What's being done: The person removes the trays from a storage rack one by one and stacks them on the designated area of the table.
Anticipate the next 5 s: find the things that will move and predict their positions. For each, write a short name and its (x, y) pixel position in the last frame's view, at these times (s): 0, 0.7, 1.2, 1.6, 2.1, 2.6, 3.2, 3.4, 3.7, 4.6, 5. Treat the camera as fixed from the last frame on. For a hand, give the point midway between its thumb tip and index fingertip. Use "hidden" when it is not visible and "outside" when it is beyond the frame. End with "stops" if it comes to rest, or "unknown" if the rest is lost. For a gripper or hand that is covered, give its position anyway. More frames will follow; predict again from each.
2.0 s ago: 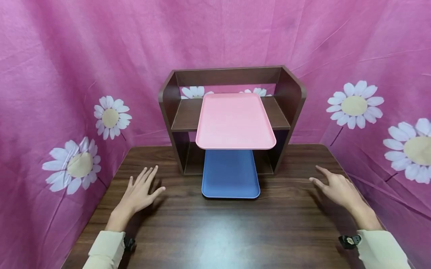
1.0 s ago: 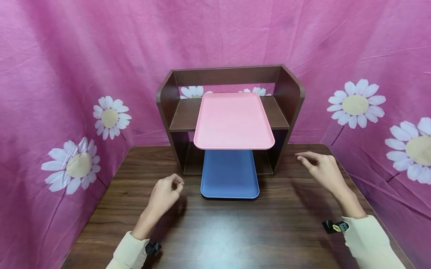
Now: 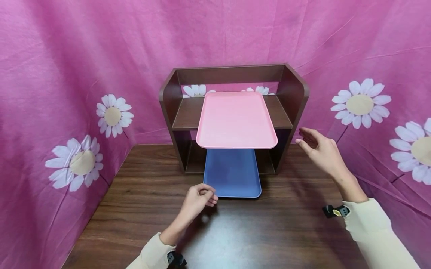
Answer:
left hand: (218, 194) (231, 206) (234, 205) (236, 200) (230, 194) (227, 190) (224, 191) (222, 189) (219, 186) (212, 181) (208, 180)
right hand: (305, 134) (298, 123) (294, 126) stops

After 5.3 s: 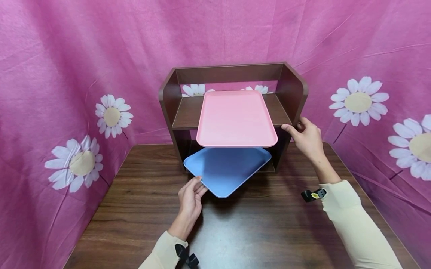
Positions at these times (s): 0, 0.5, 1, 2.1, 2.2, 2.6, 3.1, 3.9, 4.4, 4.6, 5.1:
blue plastic tray: (228, 165) (227, 165) (228, 167) (230, 172) (230, 173) (232, 176) (233, 182) (234, 193) (235, 200) (235, 203) (235, 207)
left hand: (205, 179) (199, 176) (194, 175) (187, 177) (186, 177) (186, 178) (186, 181) (186, 191) (189, 195) (189, 198) (193, 202)

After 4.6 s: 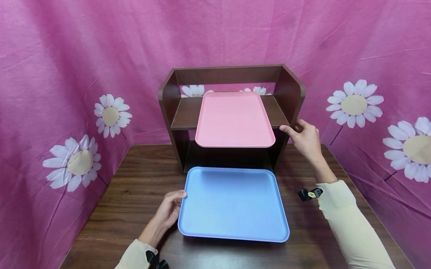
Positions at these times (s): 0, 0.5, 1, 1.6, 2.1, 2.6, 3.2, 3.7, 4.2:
left hand: (188, 197) (191, 201) (193, 203) (196, 202) (195, 203) (195, 207) (195, 207) (192, 200) (199, 189)

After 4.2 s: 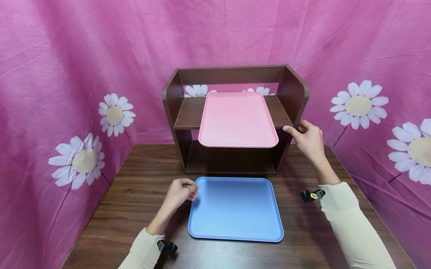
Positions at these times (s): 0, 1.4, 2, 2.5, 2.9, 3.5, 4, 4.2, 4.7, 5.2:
pink plastic tray: (237, 118) (237, 118) (237, 118) (232, 119) (230, 120) (228, 120) (230, 121) stops
left hand: (201, 189) (233, 147) (234, 139) (223, 138) (223, 140) (222, 142) (219, 139) (218, 139) (216, 141) (211, 142)

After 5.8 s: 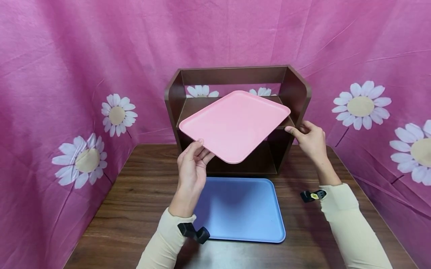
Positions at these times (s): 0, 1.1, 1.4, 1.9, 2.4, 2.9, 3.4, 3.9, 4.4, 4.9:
pink plastic tray: (236, 124) (236, 124) (237, 125) (238, 128) (239, 132) (239, 139) (239, 146) (238, 156) (238, 165) (238, 171)
left hand: (206, 140) (192, 138) (189, 137) (185, 136) (184, 138) (182, 141) (181, 146) (182, 153) (184, 160) (184, 165)
right hand: (296, 127) (298, 130) (298, 127) (305, 130) (306, 130) (303, 128) (302, 130) stops

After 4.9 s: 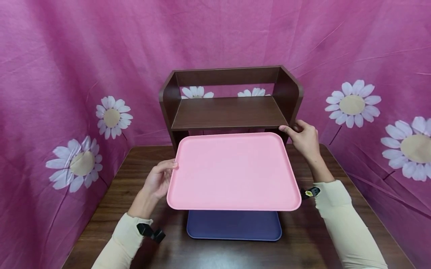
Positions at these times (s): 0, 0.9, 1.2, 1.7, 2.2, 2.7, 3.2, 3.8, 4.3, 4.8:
pink plastic tray: (233, 170) (229, 181) (230, 186) (230, 193) (230, 197) (231, 202) (231, 206) stops
left hand: (180, 165) (182, 176) (183, 181) (186, 187) (186, 191) (190, 197) (192, 200) (195, 202) stops

